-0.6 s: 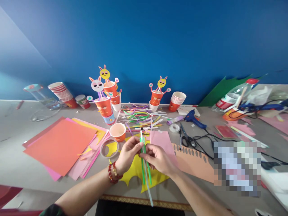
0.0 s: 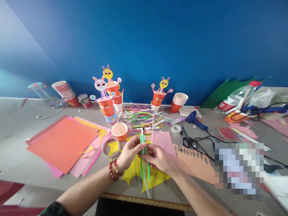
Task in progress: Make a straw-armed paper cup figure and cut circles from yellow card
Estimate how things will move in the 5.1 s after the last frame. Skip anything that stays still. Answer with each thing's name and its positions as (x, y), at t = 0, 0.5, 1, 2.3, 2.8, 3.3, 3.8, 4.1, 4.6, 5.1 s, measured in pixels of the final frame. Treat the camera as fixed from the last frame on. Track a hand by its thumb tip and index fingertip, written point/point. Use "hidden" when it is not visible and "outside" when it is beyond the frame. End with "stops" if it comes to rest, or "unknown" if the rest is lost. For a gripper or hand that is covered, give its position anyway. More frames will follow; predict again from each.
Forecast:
green and white straw bundle: (144, 160) (144, 159) (146, 155) (159, 141) (179, 153) (170, 154) (164, 150) (164, 151) stops
red paper cup: (120, 131) (120, 131) (120, 131) hidden (144, 150) stops
right hand: (140, 155)/(142, 154) (141, 157)/(143, 155) (145, 150)/(146, 150) (160, 137)/(161, 135) (169, 151)/(171, 149) (159, 151)/(159, 149) (156, 149)/(155, 150) (156, 150)/(155, 147) (158, 150)/(155, 149) (157, 150)/(155, 150)

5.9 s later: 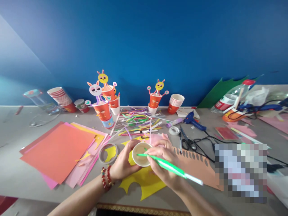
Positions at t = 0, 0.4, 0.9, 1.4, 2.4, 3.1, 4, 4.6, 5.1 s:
green and white straw bundle: (166, 165) (165, 169) (165, 170) (164, 168) (158, 159) (150, 148) (148, 149) (146, 147) (144, 148)
red paper cup: (143, 155) (143, 156) (143, 156) (142, 156) (144, 155) (145, 160) (145, 160) (143, 162) (141, 165)
left hand: (144, 164)/(142, 145) (145, 166)/(142, 146) (145, 165)/(142, 146) (145, 165)/(142, 146) (147, 168)/(143, 146) (146, 180)/(145, 149) (147, 178)/(145, 149) (141, 173)/(142, 143) (137, 148)/(139, 141)
right hand: (150, 156)/(149, 157) (148, 157)/(149, 159) (149, 156)/(149, 159) (147, 158)/(148, 161) (144, 156)/(144, 158) (150, 151)/(147, 149) (151, 150)/(149, 153) (151, 152)/(151, 149) (149, 155)/(147, 155)

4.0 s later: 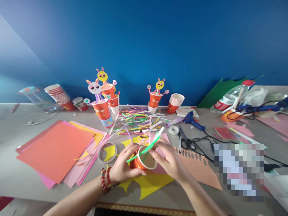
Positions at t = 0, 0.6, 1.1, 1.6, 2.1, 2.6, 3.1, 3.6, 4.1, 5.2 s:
green and white straw bundle: (148, 148) (146, 146) (144, 147) (145, 146) (144, 144) (146, 142) (145, 142) (139, 142) (135, 140) (141, 141)
red paper cup: (144, 160) (142, 162) (140, 165) (144, 170) (144, 168) (140, 161) stops
left hand: (146, 178)/(145, 148) (141, 172)/(142, 143) (137, 148)/(139, 141) (148, 139)/(145, 141) (147, 136)/(145, 139) (148, 137)/(145, 140) (146, 138)/(144, 140) (144, 146)/(144, 145) (139, 141)/(140, 143) (144, 144)/(142, 144)
right hand: (150, 150)/(149, 153) (151, 151)/(151, 148) (148, 155)/(147, 154) (149, 154)/(148, 153) (149, 152)/(147, 154) (147, 155)/(146, 149) (147, 156)/(145, 153) (147, 157)/(145, 151) (148, 154)/(145, 153) (146, 158)/(147, 167)

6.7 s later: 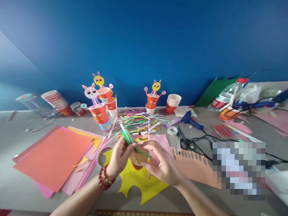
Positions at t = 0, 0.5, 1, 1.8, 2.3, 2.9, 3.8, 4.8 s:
green and white straw bundle: (130, 142) (130, 143) (132, 146) (129, 155) (131, 155) (131, 154) (136, 133) (139, 127)
red paper cup: (139, 158) (137, 157) (137, 155) (137, 156) (137, 156) (137, 157) (136, 158) (137, 146)
left hand: (134, 143)/(135, 141) (137, 148)/(137, 143) (140, 155)/(142, 149) (133, 153)/(136, 154) (133, 155)/(137, 157) (133, 155)/(138, 157) (126, 146)/(132, 130) (133, 148)/(138, 135)
right hand: (143, 162)/(142, 150) (142, 162)/(139, 148) (140, 163)/(141, 155) (140, 164)/(141, 154) (140, 164)/(139, 153) (139, 165)/(139, 154) (149, 150)/(149, 151) (154, 146)/(154, 146)

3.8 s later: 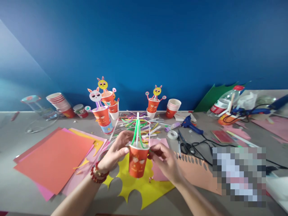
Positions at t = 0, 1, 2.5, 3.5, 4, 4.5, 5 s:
green and white straw bundle: (138, 136) (141, 129) (135, 128) (136, 128) (137, 128) (142, 135) (142, 134)
red paper cup: (138, 160) (138, 148) (137, 146) (137, 146) (138, 147) (141, 150) (140, 150)
left hand: (129, 148)/(134, 133) (135, 150)/(140, 138) (135, 151)/(139, 140) (136, 149)/(139, 140) (137, 150)/(140, 137) (139, 160)/(142, 144) (137, 156)/(139, 141)
right hand: (150, 152)/(150, 153) (156, 148)/(155, 149) (138, 162)/(139, 170) (138, 162)/(136, 173) (138, 163)/(137, 173) (155, 152)/(154, 148) (155, 152)/(154, 152)

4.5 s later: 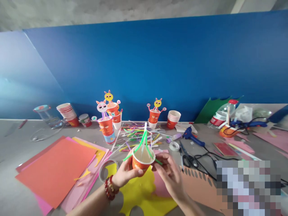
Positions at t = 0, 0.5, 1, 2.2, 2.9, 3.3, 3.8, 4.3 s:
green and white straw bundle: (144, 145) (144, 144) (143, 143) (161, 162) (159, 161) (160, 160) (158, 157) (157, 159)
red paper cup: (143, 160) (141, 160) (138, 158) (152, 176) (152, 178) (152, 180) stops
left hand: (141, 170)/(143, 155) (139, 166)/(140, 151) (138, 164)/(139, 146) (154, 190)/(159, 174) (153, 190)/(158, 171) (154, 190)/(158, 171) (154, 189)/(158, 168) (154, 191)/(159, 173)
right hand: (157, 162)/(156, 158) (157, 162)/(155, 162) (157, 163)/(156, 162) (155, 162)/(153, 163) (157, 158)/(152, 159) (157, 157)/(152, 157) (158, 155)/(151, 156) (155, 158)/(150, 156)

